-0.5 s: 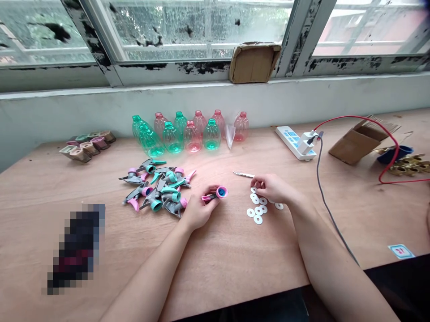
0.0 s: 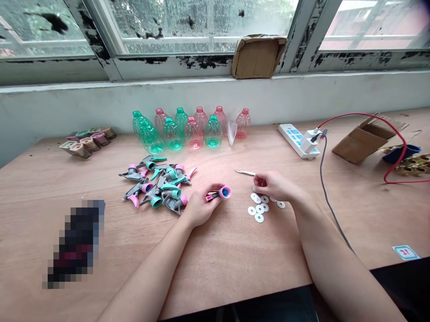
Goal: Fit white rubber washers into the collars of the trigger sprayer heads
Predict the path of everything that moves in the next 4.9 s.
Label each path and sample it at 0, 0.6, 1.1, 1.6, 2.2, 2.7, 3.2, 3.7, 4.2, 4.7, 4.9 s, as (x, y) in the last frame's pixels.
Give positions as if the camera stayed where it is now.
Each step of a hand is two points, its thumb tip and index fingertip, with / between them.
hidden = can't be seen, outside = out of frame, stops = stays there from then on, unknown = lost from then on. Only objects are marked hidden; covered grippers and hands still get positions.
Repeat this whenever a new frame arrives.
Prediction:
pink and grey trigger sprayer head: (218, 194) (219, 195) (218, 195) (218, 194) (219, 194) (257, 161) (260, 164) stops
pink and grey trigger sprayer head: (175, 205) (175, 205) (175, 205) (175, 205) (175, 205) (171, 203) (210, 195) (211, 196) (200, 182) (217, 190) (217, 190)
teal and grey trigger sprayer head: hidden hidden hidden hidden hidden hidden (206, 179) (201, 163) stops
white rubber washer: (255, 189) (228, 193) (226, 193) (226, 192) (226, 191) hidden hidden hidden hidden hidden hidden
white rubber washer: hidden hidden hidden hidden hidden hidden hidden (253, 196) (253, 196) (238, 185) (235, 184)
left hand: (223, 198)/(226, 188) (223, 198)/(229, 189) (222, 199)/(228, 190) (223, 198)/(226, 189) (223, 197)/(225, 186) (212, 191)/(211, 178) (200, 192)/(208, 188) (214, 199)/(215, 195) (204, 184)/(204, 177) (219, 192)/(222, 184) (217, 193)/(223, 183)
right hand: (254, 188)/(257, 189) (225, 196)/(228, 192) (229, 193)/(226, 193) (229, 193)/(224, 195) (230, 201)/(225, 183) (259, 165)/(262, 159) (259, 167)/(261, 161) (252, 189)/(254, 192) (256, 200)/(257, 200) (236, 187)/(235, 185) (235, 187)/(229, 183)

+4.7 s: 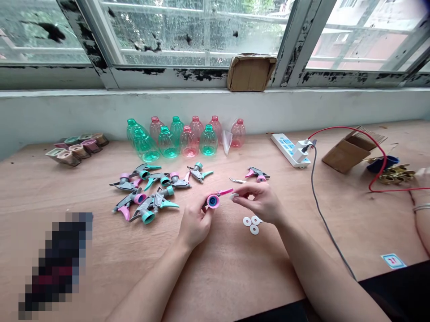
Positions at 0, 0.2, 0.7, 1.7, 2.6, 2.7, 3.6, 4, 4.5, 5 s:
white rubber washer: (234, 196) (232, 196) (231, 198) (228, 197) (222, 207) (222, 208) hidden hidden hidden hidden
left hand: (215, 204)/(218, 195) (213, 204)/(219, 194) (215, 209)/(222, 200) (214, 210)/(223, 200) (217, 212)/(226, 203) (217, 212)/(225, 203) (214, 209)/(221, 194) (213, 209)/(219, 194) stops
right hand: (233, 199)/(231, 197) (231, 199)/(225, 194) (229, 198)/(228, 202) (228, 199)/(226, 203) (223, 206)/(221, 208) (222, 208)/(221, 206) (224, 205)/(219, 206) stops

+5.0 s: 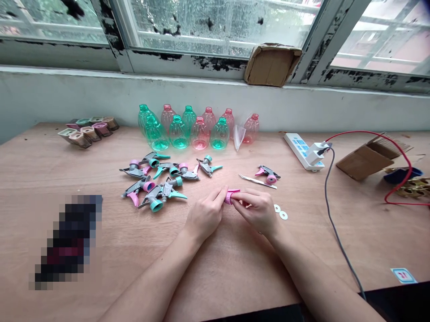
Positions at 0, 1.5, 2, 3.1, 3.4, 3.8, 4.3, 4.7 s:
pink and grey trigger sprayer head: (228, 197) hidden (256, 168) stops
teal and grey trigger sprayer head: (208, 165) (208, 165) (214, 164) (214, 197) (215, 200) (218, 205) stops
white rubber washer: hidden hidden hidden (254, 203) (229, 203) (227, 204) hidden hidden
left hand: (221, 202)/(230, 186) (221, 199)/(223, 197) (222, 196)/(221, 188) (218, 199)/(219, 194) (211, 202)/(215, 195) (215, 208)/(221, 199) (217, 209)/(222, 202) (219, 211)/(222, 202)
right hand: (234, 199)/(227, 200) (238, 168)/(238, 163) (215, 174)/(217, 166) (251, 203)/(259, 203) (230, 208)/(232, 204) (227, 205)/(231, 203) (226, 205)/(229, 204) (225, 205)/(227, 203)

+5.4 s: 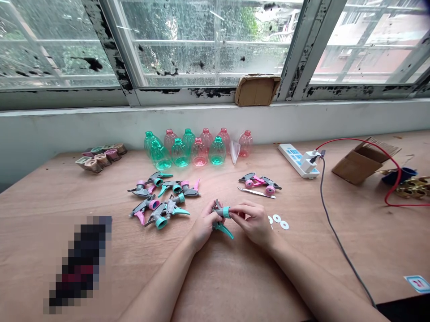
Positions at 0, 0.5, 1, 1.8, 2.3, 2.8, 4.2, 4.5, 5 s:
teal and grey trigger sprayer head: (222, 215) (222, 215) (224, 216) (263, 179) stops
pink and grey trigger sprayer head: (191, 191) (191, 191) (191, 191) (191, 189) (209, 201) (213, 200) (220, 217) stops
white rubber washer: hidden hidden hidden (269, 219) (269, 219) (269, 219) (229, 222) hidden hidden
left hand: (222, 219)/(222, 211) (223, 220)/(223, 211) (222, 221)/(222, 205) (211, 206)/(212, 197) (214, 206)/(213, 198) (220, 212)/(218, 201) (219, 201)/(222, 207) (219, 200)/(221, 206) (215, 199)/(214, 201)
right hand: (230, 215)/(227, 214) (231, 214)/(228, 214) (228, 222)/(225, 206) (266, 182)/(267, 181) (264, 209)/(269, 219) (276, 221)/(271, 219) (228, 222)/(230, 219) (230, 221)/(226, 221) (229, 217)/(225, 219)

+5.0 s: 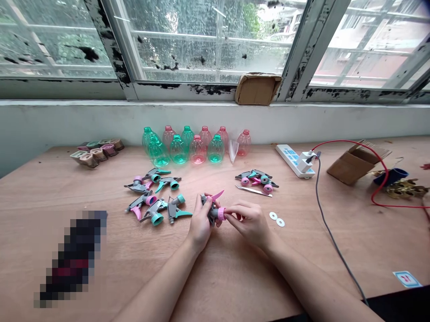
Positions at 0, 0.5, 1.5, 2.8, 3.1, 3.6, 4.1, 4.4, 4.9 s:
pink and grey trigger sprayer head: (214, 211) (214, 211) (209, 211) (260, 185) (262, 195) stops
teal and grey trigger sprayer head: (175, 208) (175, 208) (175, 208) (175, 208) (185, 209) (188, 211) (207, 211) (210, 209) (224, 210)
white rubber washer: (273, 216) (273, 216) (273, 216) (273, 216) (273, 214) (272, 215) (260, 213) (251, 211) (235, 207)
left hand: (212, 196)/(211, 198) (211, 197)/(210, 198) (210, 196)/(211, 199) (216, 204)/(214, 209) (221, 207)/(219, 213) (224, 211)/(222, 218) (214, 202)/(219, 204) (208, 208)/(211, 200) (227, 211)/(230, 206)
right hand: (226, 214)/(222, 215) (225, 214)/(221, 215) (222, 221)/(223, 209) (259, 182)/(263, 179) (273, 214)/(275, 216) (275, 224)/(276, 219) (238, 211)/(237, 212) (234, 209)/(232, 212) (234, 209)/(237, 207)

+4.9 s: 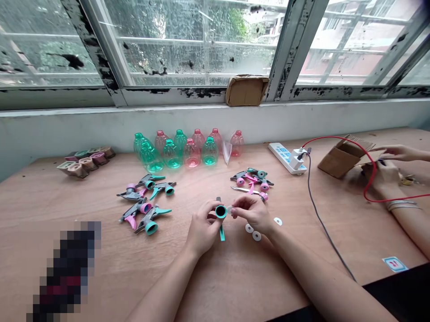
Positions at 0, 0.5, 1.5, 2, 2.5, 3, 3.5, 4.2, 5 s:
teal and grey trigger sprayer head: (220, 214) (223, 218) (222, 213) (221, 214) (220, 212) (234, 192) (253, 186) (256, 186) (257, 184)
teal and grey trigger sprayer head: (164, 189) (164, 189) (164, 189) (164, 189) (164, 189) (164, 189) (164, 189) (181, 192) (216, 209)
left hand: (224, 214)/(226, 209) (226, 218)/(231, 211) (223, 214)/(227, 205) (219, 215)/(224, 205) (221, 214)/(224, 204) (220, 209)/(217, 194) (206, 203)/(203, 193) (197, 202)/(194, 191) (210, 213)/(217, 200)
right hand: (230, 212)/(233, 209) (225, 216)/(228, 214) (226, 211)/(227, 207) (228, 213)/(223, 212) (226, 219)/(226, 202) (242, 193)/(243, 185) (256, 182)/(258, 176) (258, 192)/(251, 190) (257, 231)/(256, 231)

